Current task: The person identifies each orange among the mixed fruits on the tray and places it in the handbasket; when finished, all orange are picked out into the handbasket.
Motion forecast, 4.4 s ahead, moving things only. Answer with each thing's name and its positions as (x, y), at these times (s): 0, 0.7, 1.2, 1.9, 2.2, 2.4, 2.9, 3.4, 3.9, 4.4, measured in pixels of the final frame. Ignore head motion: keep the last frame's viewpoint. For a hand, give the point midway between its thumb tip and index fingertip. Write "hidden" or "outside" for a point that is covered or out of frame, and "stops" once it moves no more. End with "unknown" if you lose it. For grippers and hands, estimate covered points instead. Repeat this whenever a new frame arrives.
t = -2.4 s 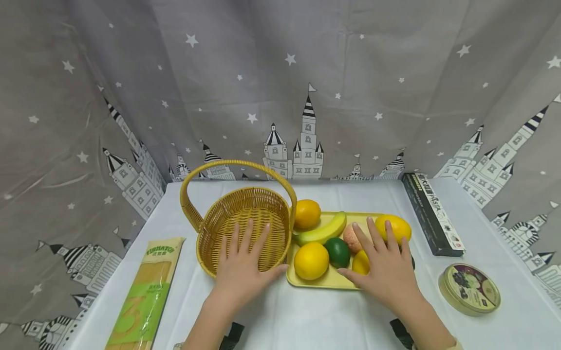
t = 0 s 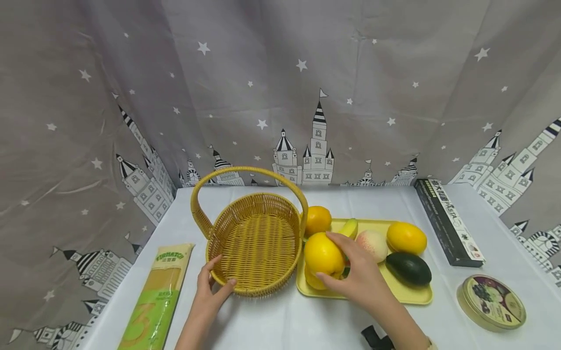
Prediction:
orange: (324, 256) (280, 249) (267, 255) (265, 263) (260, 267) stops
orange: (316, 278) (316, 278) (316, 278) (316, 278) (316, 278) (316, 278) (316, 278) (316, 278) (322, 268) (319, 271)
right hand: (311, 253) (265, 246) (254, 252) (248, 262) (249, 264) (251, 264) (273, 250) (300, 251) (306, 260) (300, 267)

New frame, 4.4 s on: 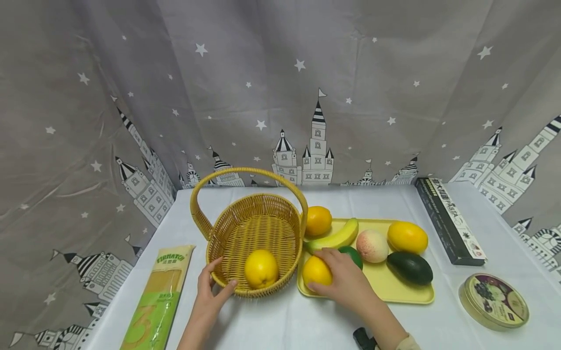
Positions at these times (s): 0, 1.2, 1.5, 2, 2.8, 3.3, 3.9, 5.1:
orange: (318, 272) (312, 264) (296, 256) (270, 242) (268, 236) (270, 243) stops
right hand: (301, 268) (295, 257) (279, 249) (257, 235) (253, 229) (254, 237) stops

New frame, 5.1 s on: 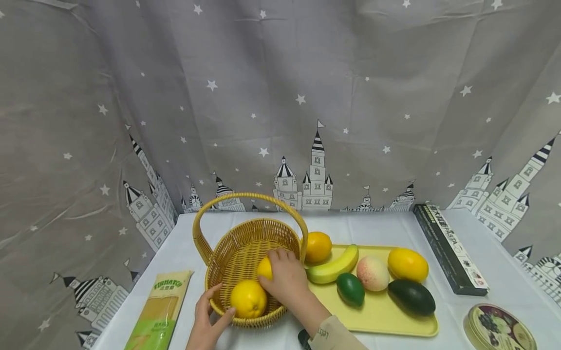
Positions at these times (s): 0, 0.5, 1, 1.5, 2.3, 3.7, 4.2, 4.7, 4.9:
orange: (408, 265) (408, 265) (408, 265) (408, 265) (401, 264) (252, 262) (228, 261) (229, 263) (229, 266)
right hand: (254, 263) (253, 264) (254, 261) (334, 232) (384, 258) (238, 258) (213, 257) (215, 260) (215, 264)

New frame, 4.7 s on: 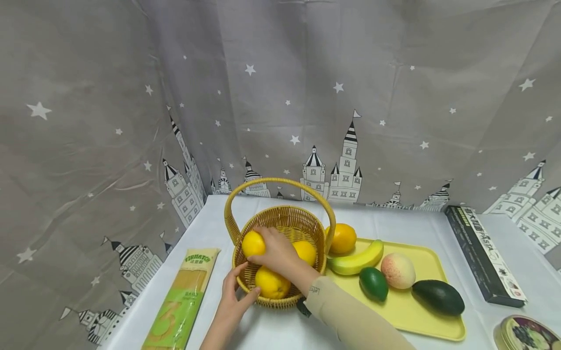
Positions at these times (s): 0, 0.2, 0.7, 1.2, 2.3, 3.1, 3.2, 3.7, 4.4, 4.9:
orange: (341, 239) (341, 239) (341, 239) (341, 239) (338, 236) (353, 221) (356, 220) (334, 229) (286, 243) (283, 230)
right hand: (242, 242) (242, 246) (246, 241) (269, 221) (324, 228) (338, 213) (340, 212) (320, 224) (272, 235) (270, 222)

